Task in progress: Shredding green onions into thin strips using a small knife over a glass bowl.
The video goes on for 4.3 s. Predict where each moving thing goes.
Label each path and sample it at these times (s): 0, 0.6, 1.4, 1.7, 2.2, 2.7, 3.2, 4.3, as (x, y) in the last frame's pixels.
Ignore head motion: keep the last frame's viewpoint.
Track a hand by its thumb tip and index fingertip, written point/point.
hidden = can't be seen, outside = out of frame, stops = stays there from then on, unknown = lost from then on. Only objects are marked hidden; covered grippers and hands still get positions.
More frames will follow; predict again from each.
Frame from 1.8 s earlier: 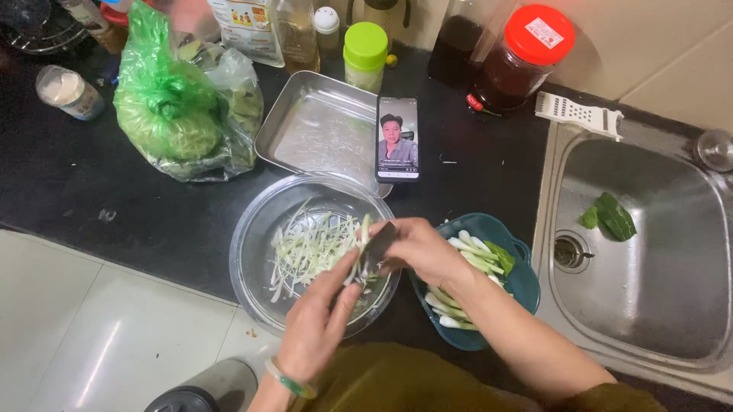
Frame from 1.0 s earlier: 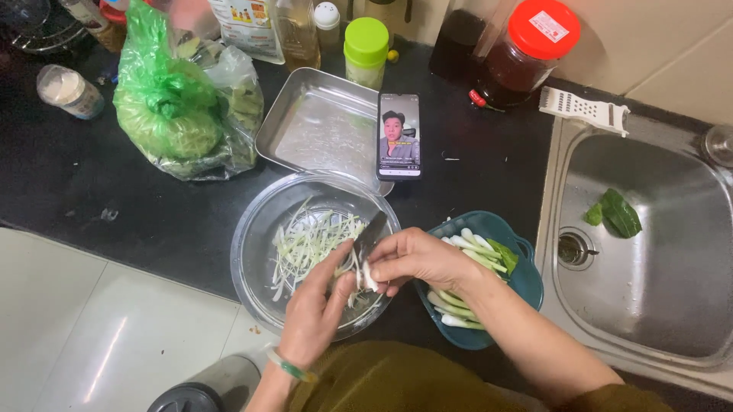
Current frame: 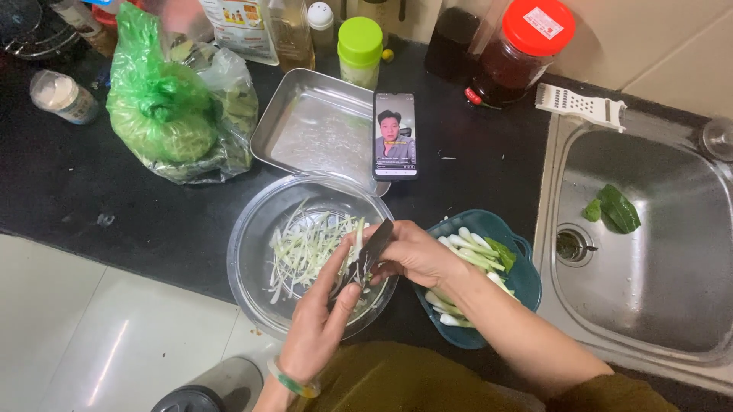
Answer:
small dark-bladed knife: (362, 261) (358, 260) (352, 260) (337, 253) (359, 266) (361, 267) (321, 249) (329, 249)
green onion stalk: (359, 240) (356, 238) (353, 279) (359, 253) (356, 245) (353, 258) (359, 264) hidden
left hand: (356, 286)/(349, 237) (352, 286)/(350, 250) (344, 290)/(343, 248) (329, 281)/(331, 246) (350, 293)/(351, 251) (348, 293)/(348, 258) (312, 269)/(317, 235) (317, 276)/(317, 245)
right hand: (361, 257)/(350, 251) (358, 247)/(350, 243) (355, 279)/(355, 279) (359, 256)/(341, 240) (356, 243)/(338, 233) (361, 277)/(338, 257) (360, 278)/(343, 248) (515, 293)/(500, 263)

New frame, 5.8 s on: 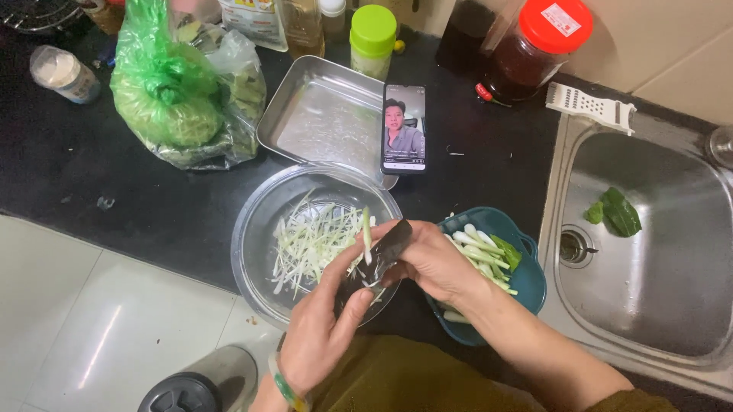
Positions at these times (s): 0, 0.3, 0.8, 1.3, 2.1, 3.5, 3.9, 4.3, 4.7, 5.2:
small dark-bladed knife: (373, 263) (340, 237) (373, 251) (350, 235) (352, 237) (369, 256) (358, 243) (369, 255) (364, 249) (369, 252)
green onion stalk: (366, 237) (359, 271) (364, 224) (363, 252) (363, 250) (360, 234) (360, 286) (363, 230) (360, 232) (357, 246)
left hand: (366, 291)/(362, 244) (339, 267)/(330, 228) (365, 281)/(360, 242) (343, 268)/(339, 228) (346, 268)/(344, 231) (361, 286)/(353, 251) (351, 278)/(349, 241) (364, 283)/(354, 239) (355, 278)/(351, 253) (360, 282)/(346, 237)
right hand: (374, 241)/(364, 241) (364, 278)/(353, 278) (368, 232)/(365, 227) (365, 252)/(361, 255) (366, 248)/(362, 251) (361, 240)/(354, 245) (363, 287)/(352, 292) (364, 236)/(355, 237) (363, 255)/(352, 244) (368, 274)/(356, 269)

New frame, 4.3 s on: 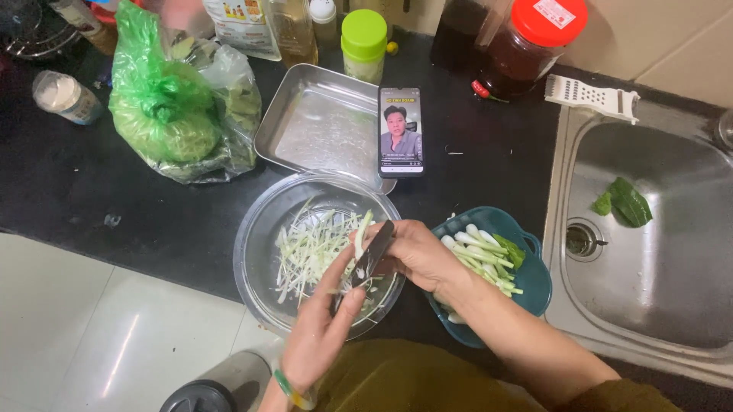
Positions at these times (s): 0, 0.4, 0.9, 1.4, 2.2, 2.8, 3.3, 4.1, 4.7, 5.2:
small dark-bladed knife: (366, 262) (361, 256) (366, 259) (322, 245) (361, 260) (370, 263) (364, 256) (364, 256) (367, 259) (312, 239)
green onion stalk: (361, 236) (357, 238) (353, 253) (366, 273) (351, 248) (360, 239) (356, 239) (352, 238) (358, 240) (370, 250)
left hand: (361, 291)/(351, 246) (353, 286)/(349, 260) (357, 290)/(343, 245) (326, 273)/(312, 239) (353, 292)/(340, 248) (360, 293)/(353, 246) (355, 290)/(350, 270) (354, 290)/(344, 251) (354, 292)/(346, 270) (308, 266)/(300, 240)
right hand: (361, 242)/(353, 243) (361, 262)/(350, 251) (366, 281)/(354, 277) (368, 286)/(357, 290) (361, 277)/(350, 276) (363, 245)/(366, 249) (364, 274)/(356, 273) (358, 243)/(357, 243) (364, 269)/(354, 265) (375, 261)/(374, 266)

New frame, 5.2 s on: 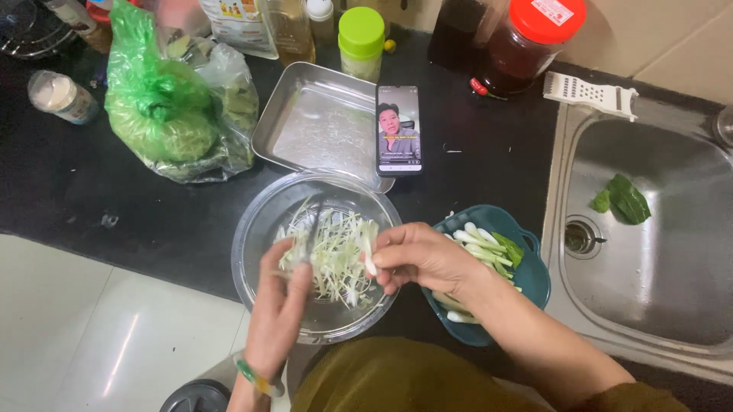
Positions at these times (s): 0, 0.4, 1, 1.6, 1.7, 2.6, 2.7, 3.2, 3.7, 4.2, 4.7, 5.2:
small dark-bladed knife: (309, 241) (362, 263) (366, 261) (327, 249) (312, 248) (358, 256) (362, 258) (364, 259) (301, 274) (300, 257) (309, 248) (335, 256)
green onion stalk: (368, 252) (357, 235) (350, 246) (368, 280) (374, 262) (355, 236) (353, 235) (353, 247) (350, 250) hidden hidden hidden
left hand: (305, 268)/(297, 242) (352, 294)/(348, 250) (355, 297)/(346, 270) (321, 280)/(314, 259) (309, 269)/(293, 245) (347, 290)/(349, 249) (349, 291)/(349, 246) (352, 293)/(345, 258) (311, 290)/(292, 242) (278, 293)/(285, 246) (299, 282)/(298, 238) (339, 281)/(333, 246)
right hand: (372, 263)/(371, 268) (358, 245)/(363, 247) (355, 257)/(357, 259) (375, 289)/(377, 291) (379, 275)/(383, 276) (363, 249)/(355, 244) (362, 247)/(357, 248) (358, 261)/(353, 258) (381, 290)/(345, 260) (391, 263)/(373, 249) (447, 271)/(444, 273) (429, 279)/(435, 280)

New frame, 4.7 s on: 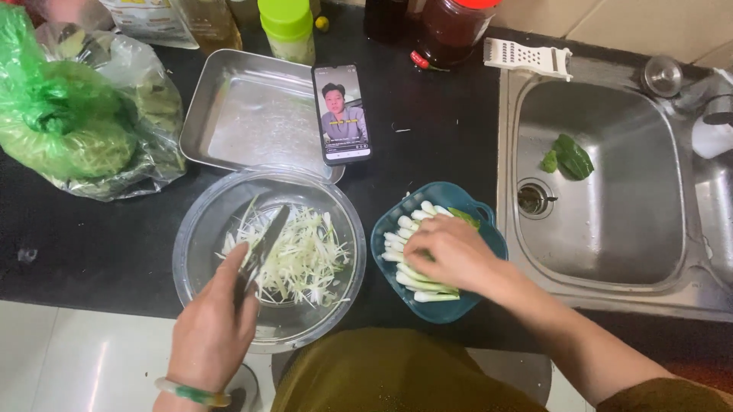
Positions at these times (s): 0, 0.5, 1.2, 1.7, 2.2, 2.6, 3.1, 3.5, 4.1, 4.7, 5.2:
small dark-bladed knife: (258, 254) (284, 260) (328, 258) (319, 256) (308, 275) (305, 278) (299, 279) (305, 252) (278, 241) (285, 233) (238, 252)
green onion stalk: hidden hidden hidden (405, 226) (341, 243) (331, 255) (315, 264) (292, 224) (327, 261) (316, 231) (316, 239)
left hand: (251, 292)/(244, 245) (289, 287)/(282, 249) (319, 277)/(342, 253) (310, 281)/(323, 253) (296, 273)/(332, 273) (289, 286)/(323, 262) (283, 293)/(314, 259) (303, 290)/(293, 247) (276, 273)/(268, 236) (291, 273)/(272, 239) (243, 279)/(222, 247)
right hand: (408, 255)/(405, 257) (391, 265)/(397, 265) (428, 219)/(421, 208) (409, 228)/(406, 221) (347, 246)/(338, 241) (339, 257)/(328, 250) (320, 268)/(323, 253) (309, 235)/(292, 218) (340, 274)/(312, 253) (292, 259)/(310, 241) (302, 242)/(309, 247)

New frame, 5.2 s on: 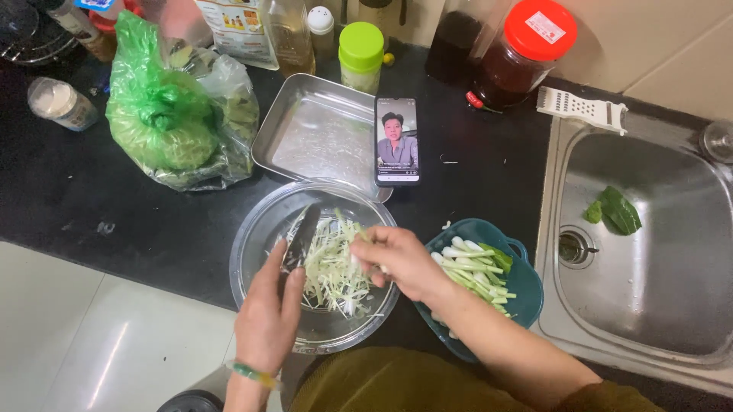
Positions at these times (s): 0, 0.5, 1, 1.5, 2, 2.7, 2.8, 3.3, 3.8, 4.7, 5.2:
small dark-bladed knife: (297, 248) (365, 260) (365, 258) (362, 259) (272, 247) (331, 264) (332, 261) (362, 265) (343, 240) (355, 248) (364, 259)
green onion stalk: (365, 248) (372, 230) (376, 226) (367, 232) (380, 257) (346, 267) (347, 265) (350, 230) (363, 270) (354, 277) (357, 230)
left hand: (300, 273)/(282, 242) (356, 292)/(351, 247) (354, 290)/(349, 251) (351, 294)/(345, 254) (272, 296)/(268, 251) (325, 276)/(338, 250) (325, 274)/(335, 248) (356, 296)/(347, 253) (342, 276)/(336, 240) (352, 278)/(342, 238) (355, 288)/(353, 247)
right hand: (352, 249)/(358, 255) (360, 239)/(360, 238) (361, 252)/(352, 243) (360, 259)/(351, 253) (365, 270)/(360, 270) (354, 270)/(346, 274) (358, 276)/(350, 272) (362, 246)/(358, 238) (366, 272)/(361, 268) (360, 277)/(358, 273) (366, 241)/(363, 237)

